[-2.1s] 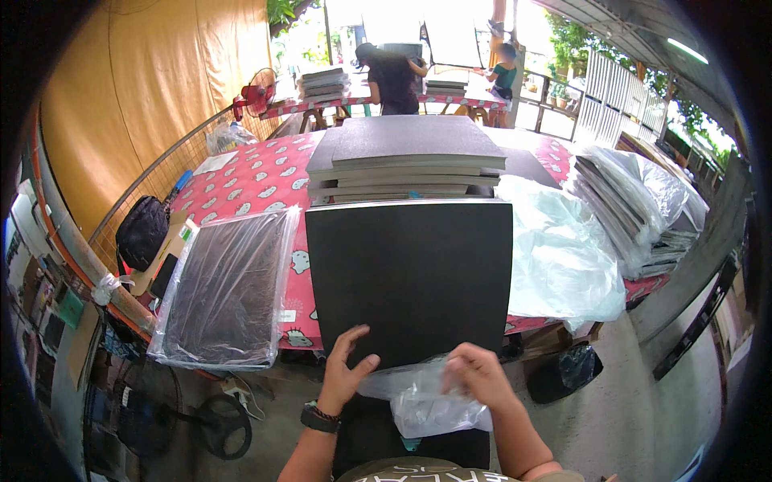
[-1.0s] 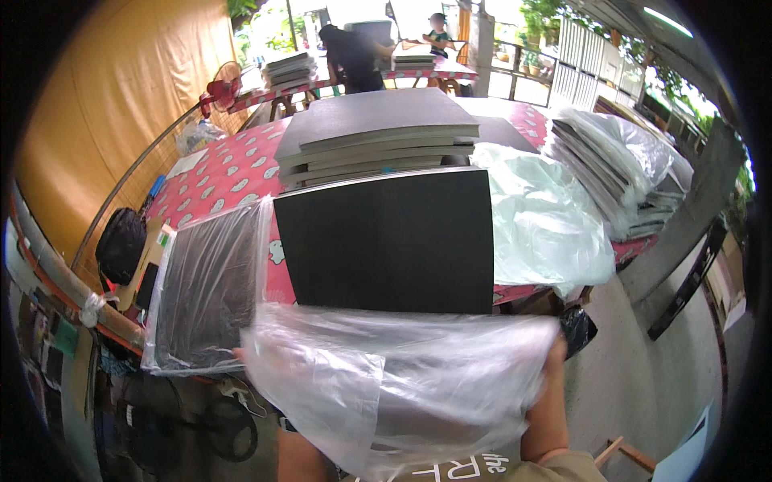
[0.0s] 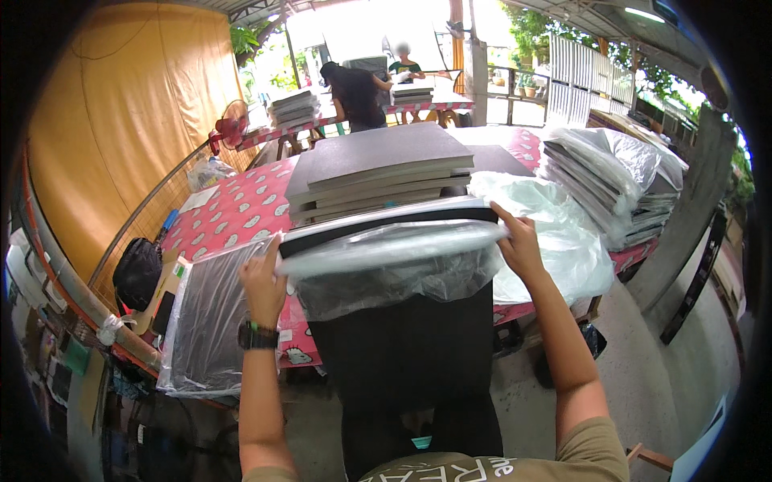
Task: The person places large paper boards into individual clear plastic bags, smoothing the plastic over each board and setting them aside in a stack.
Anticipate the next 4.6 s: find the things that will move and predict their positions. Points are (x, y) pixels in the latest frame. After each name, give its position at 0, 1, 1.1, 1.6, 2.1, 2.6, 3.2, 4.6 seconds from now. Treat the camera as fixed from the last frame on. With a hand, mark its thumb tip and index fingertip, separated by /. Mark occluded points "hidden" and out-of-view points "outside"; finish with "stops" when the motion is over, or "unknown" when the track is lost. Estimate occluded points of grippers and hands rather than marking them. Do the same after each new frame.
black and white paper board: (398, 311) (397, 330) (405, 337) (394, 313) (307, 263) (218, 329) (228, 320) (246, 318)
clear plastic bag: (396, 263) (395, 328) (404, 335) (391, 312) (313, 259) (216, 330) (227, 320) (246, 318)
left hand: (285, 267)/(277, 241) (340, 420)/(337, 417) (333, 414)/(325, 409) (337, 380)/(332, 367) (296, 339)/(291, 331) (223, 371)/(224, 371) (216, 383)/(205, 392) (330, 410)/(323, 402)
right hand: (499, 233)/(493, 205) (497, 393)/(496, 389) (494, 395)/(493, 390) (494, 399)/(497, 392) (355, 330)/(364, 315) (294, 416)/(268, 403) (431, 418)/(424, 409) (510, 283)/(512, 283)

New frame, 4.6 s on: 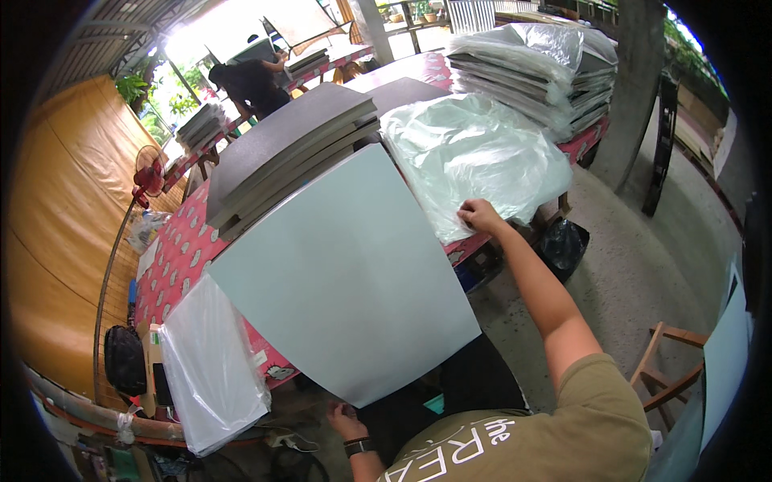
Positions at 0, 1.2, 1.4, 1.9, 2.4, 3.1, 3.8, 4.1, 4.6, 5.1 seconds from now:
clear plastic bag: hidden (477, 163) (477, 159) (475, 321) (501, 344) (454, 370) (475, 345) (478, 348) (444, 343) (353, 411)
left hand: (340, 405)/(330, 400) (355, 399)/(346, 395) (344, 408)/(333, 404) (386, 394)/(387, 365) (418, 363)/(409, 363) (379, 380)/(382, 377) (388, 345)/(388, 344) (387, 343)/(397, 347) (375, 378)/(349, 352) (238, 397)/(257, 372)
right hand: (458, 214)/(462, 213) (473, 196)/(471, 196) (509, 126)/(508, 122) (403, 407)/(389, 402) (428, 353)/(427, 347) (433, 147)/(422, 126) (404, 345)/(403, 342) (414, 343)/(415, 342) (406, 344)/(406, 351) (476, 420)/(471, 426)

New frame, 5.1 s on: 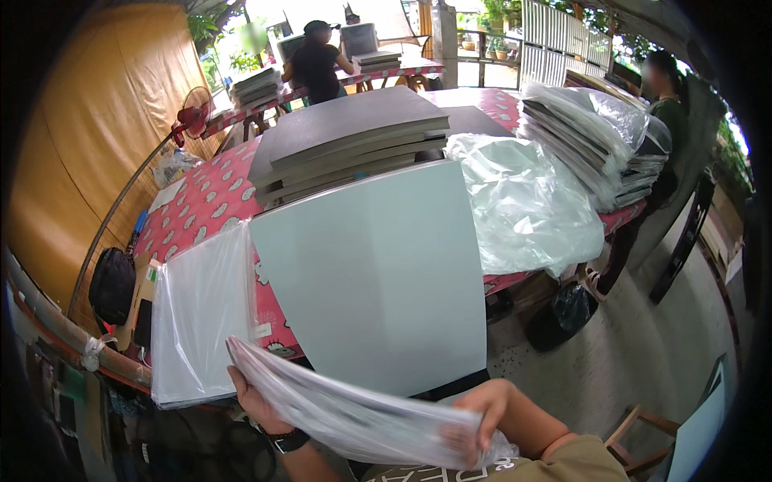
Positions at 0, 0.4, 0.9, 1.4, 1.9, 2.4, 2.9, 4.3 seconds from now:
black and white paper board: (376, 280) (376, 280) (376, 280) (382, 279) (391, 324) (384, 292) (384, 312) (210, 329)
clear plastic bag: (362, 412) (388, 386) (370, 387) (365, 225) (390, 276) (381, 284) (385, 312) (202, 332)
left hand: (231, 366)/(260, 345) (259, 399)/(259, 376) (241, 380)/(253, 361) (252, 254)/(242, 221) (215, 309)/(216, 295) (305, 391)/(304, 389) (319, 397)/(310, 383) (211, 374)/(204, 381)
right hand: (485, 445)/(476, 451) (524, 368)/(492, 361) (510, 325)/(487, 320) (459, 183)/(453, 156) (523, 218)/(522, 224) (507, 322)/(504, 319) (488, 360)/(489, 355) (303, 411)/(274, 396)

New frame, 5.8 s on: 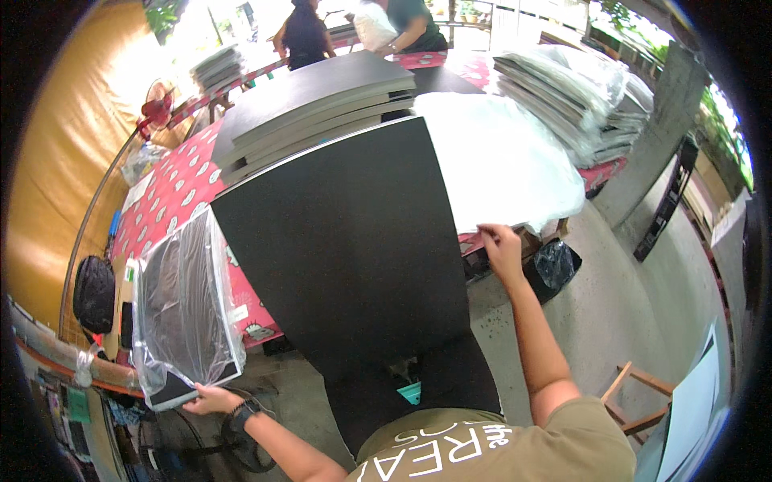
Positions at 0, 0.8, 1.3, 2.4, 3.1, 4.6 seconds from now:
black and white paper board: (183, 307) (168, 317) stops
clear plastic bag: (183, 301) (166, 313) stops
clear plastic bag: hidden (545, 152) (445, 361) (421, 348) (417, 348) (402, 352)
left hand: (197, 381)/(186, 399) (271, 338)/(246, 320) (401, 329)/(399, 321) (366, 339)/(369, 330) (365, 337)/(370, 336) (346, 377)/(337, 363)
right hand: (482, 235)/(478, 229) (567, 178)/(571, 178) (424, 312)/(422, 289) (390, 332)/(392, 326) (396, 330)/(398, 324) (422, 297)/(417, 304)

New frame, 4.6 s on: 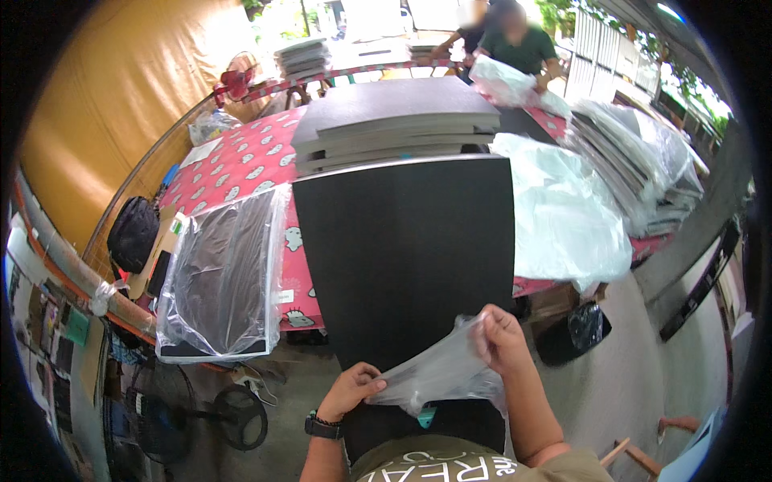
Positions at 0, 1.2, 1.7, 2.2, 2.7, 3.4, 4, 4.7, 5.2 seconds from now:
black and white paper board: (410, 263) (410, 263) (410, 263) (431, 288) (419, 297) (469, 440) (463, 447) (379, 201) (353, 235)
clear plastic bag: (444, 371) (469, 352) (428, 249) (427, 231) (416, 247) (471, 443) (467, 450) (378, 198) (351, 234)
left hand: (380, 382)/(373, 367) (275, 352)/(297, 345) (271, 245)/(274, 222) (285, 226)/(282, 195) (284, 280)/(294, 275) (338, 383)/(338, 388) (332, 410)/(336, 391) (327, 300)/(334, 285) (384, 326)/(396, 318)
right hand: (480, 324)/(473, 330) (569, 343)/(555, 320) (542, 213)/(534, 196) (548, 212)/(545, 181) (550, 249)/(538, 238) (503, 362)/(507, 362) (501, 388)/(499, 375) (524, 318)/(511, 298) (505, 259)/(508, 244)

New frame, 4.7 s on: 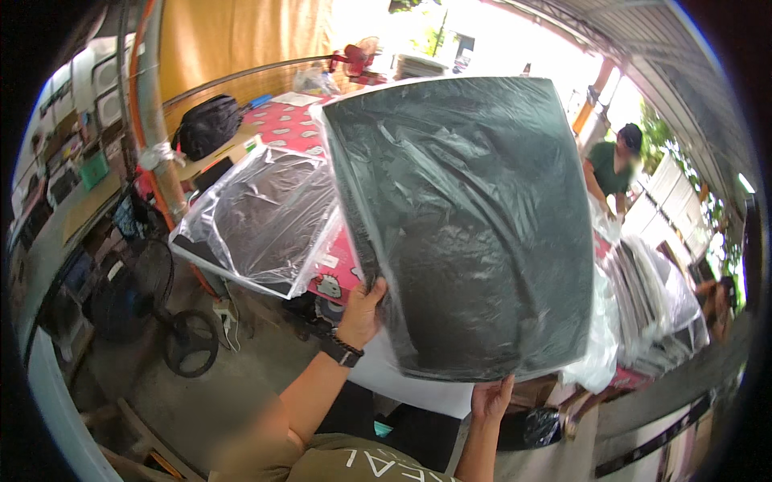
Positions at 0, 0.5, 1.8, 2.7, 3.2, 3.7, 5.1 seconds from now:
black and white paper board: (464, 227) (425, 242) (278, 221) (292, 220) stops
clear plastic bag: (464, 224) (422, 240) (280, 221) (296, 220) stops
clear plastic bag: hidden hidden hidden (575, 318) (579, 316) (580, 317) (509, 378)
left hand: (376, 281)/(384, 272) (403, 329)/(413, 328) (212, 258)/(196, 264) (316, 302)/(305, 281) (344, 338)/(341, 319) (344, 342)/(342, 325) (443, 382)/(452, 375)
right hand: (517, 375)/(512, 356) (524, 321)/(529, 312) (409, 397)/(404, 390) (540, 344)/(544, 341) (563, 338)/(567, 338) (542, 335)/(546, 334) (450, 379)/(451, 363)

